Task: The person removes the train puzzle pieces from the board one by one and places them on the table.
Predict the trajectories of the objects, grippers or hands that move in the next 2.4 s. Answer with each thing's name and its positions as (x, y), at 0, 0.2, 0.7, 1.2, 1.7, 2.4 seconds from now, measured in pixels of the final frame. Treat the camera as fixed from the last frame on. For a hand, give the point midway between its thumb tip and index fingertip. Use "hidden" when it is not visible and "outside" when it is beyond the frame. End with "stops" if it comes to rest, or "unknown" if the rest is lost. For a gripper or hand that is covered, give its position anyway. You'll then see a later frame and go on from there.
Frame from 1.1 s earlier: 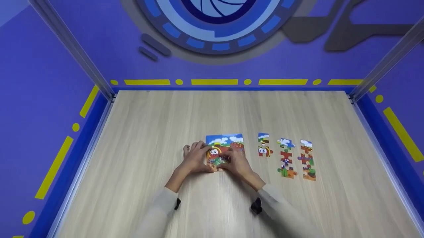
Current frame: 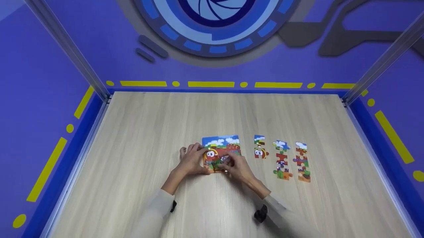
green jigsaw puzzle piece: (217, 164) (221, 165) (237, 164) (253, 165) (261, 168) (261, 167)
right hand: (222, 164) (226, 164) (241, 165) (258, 167) (266, 169) (265, 168)

